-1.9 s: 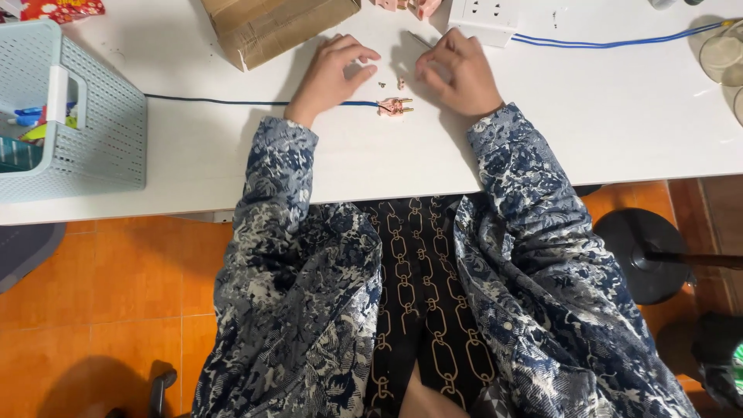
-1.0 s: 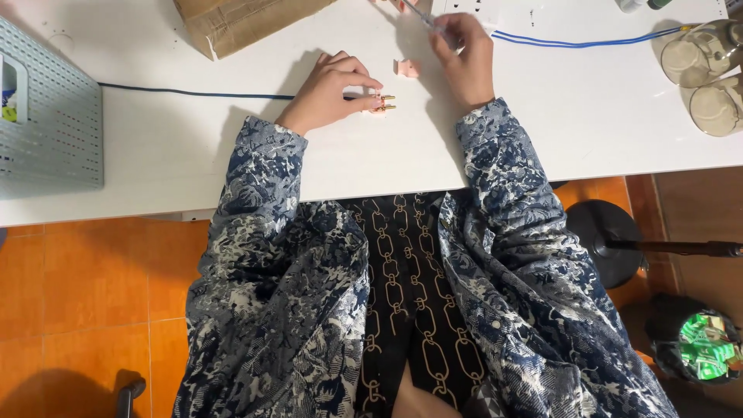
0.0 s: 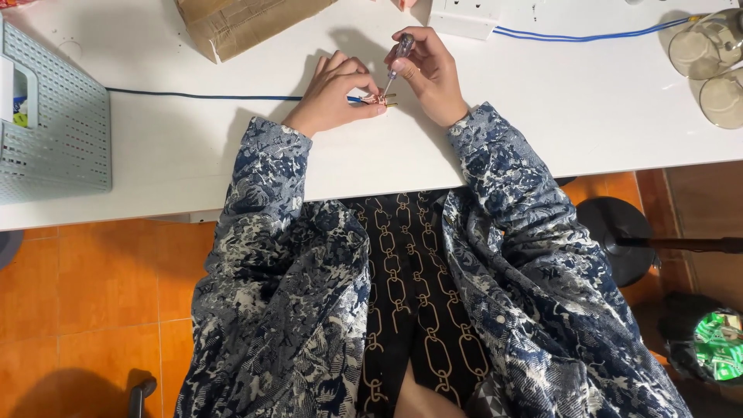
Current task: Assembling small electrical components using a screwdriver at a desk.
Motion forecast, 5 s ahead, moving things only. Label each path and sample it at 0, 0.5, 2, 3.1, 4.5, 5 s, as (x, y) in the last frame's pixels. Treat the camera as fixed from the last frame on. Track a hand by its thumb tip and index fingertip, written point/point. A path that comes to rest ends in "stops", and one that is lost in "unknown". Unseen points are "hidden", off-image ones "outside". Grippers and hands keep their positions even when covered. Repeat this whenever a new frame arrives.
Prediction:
clear-handled screwdriver: (398, 60) (394, 67) (388, 68) (391, 66) (401, 86) (401, 88)
pink plug cover: (407, 67) (407, 67) (407, 67) (407, 67) (373, 98) (374, 100)
left hand: (384, 112)/(374, 101) (383, 113)/(373, 103) (381, 114)/(372, 105) (382, 114)/(370, 103) (362, 80)/(363, 74) (365, 80)/(365, 76)
right hand: (393, 62)/(397, 39) (397, 62)/(388, 27) (391, 65)/(382, 42) (388, 66)/(389, 35) (378, 110)/(376, 91) (378, 113)/(376, 92)

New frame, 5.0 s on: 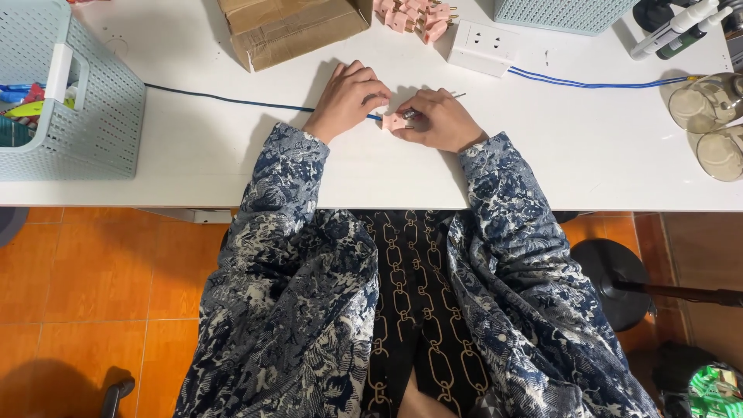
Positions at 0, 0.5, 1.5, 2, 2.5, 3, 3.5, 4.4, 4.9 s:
pink plug with blue cable: (391, 123) (392, 123) (393, 123) (396, 113) (395, 111) (396, 110) (396, 103) (380, 60) (378, 52)
clear-handled screwdriver: (420, 111) (420, 112) (420, 111) (419, 106) (418, 106) (419, 106) (420, 102) (411, 92) (402, 92)
pink plug cover: (395, 120) (394, 120) (395, 119) (397, 111) (396, 110) (397, 108) (397, 101) (379, 58) (379, 50)
left hand: (387, 100)/(388, 97) (387, 101)/(385, 101) (382, 95)/(382, 96) (394, 103)/(388, 104) (397, 105)/(390, 96) (397, 105)/(394, 95) (395, 100)/(396, 86) (374, 68)/(377, 49) (378, 66)/(374, 50)
right hand: (396, 132)/(397, 112) (396, 134)/(401, 114) (396, 132)/(401, 113) (392, 122)/(402, 104) (392, 120)/(402, 104) (392, 120)/(402, 102) (394, 117)/(401, 91) (380, 97)/(389, 83) (379, 100)/(383, 93)

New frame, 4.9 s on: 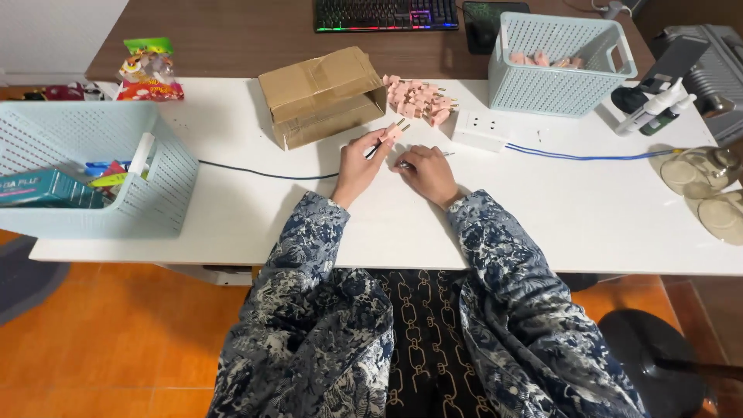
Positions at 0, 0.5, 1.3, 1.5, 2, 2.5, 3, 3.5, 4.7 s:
pink plug with blue cable: (392, 132) (394, 135) (397, 142) (400, 139) (403, 141) (400, 137) (371, 118) (381, 124) (385, 127)
clear-handled screwdriver: (413, 164) (405, 164) (417, 151) (418, 150) (422, 149) (441, 140) (441, 135) (427, 143) (425, 148)
pink plug cover: (392, 131) (394, 134) (397, 142) (400, 139) (403, 141) (401, 137) (372, 118) (382, 124) (386, 127)
left hand: (392, 143)/(389, 131) (392, 144)/(390, 134) (400, 149)/(404, 141) (401, 148)/(405, 142) (399, 145)/(403, 143) (393, 140)/(398, 137) (363, 121)/(368, 118) (374, 126)/(380, 123) (379, 130)/(381, 129)
right hand: (393, 170)/(397, 164) (389, 174)/(389, 168) (406, 149)/(400, 145) (407, 146)/(403, 145) (408, 146)/(405, 144) (430, 131)/(424, 128) (433, 136)/(446, 132) (420, 146)/(425, 135) (418, 150)/(420, 141)

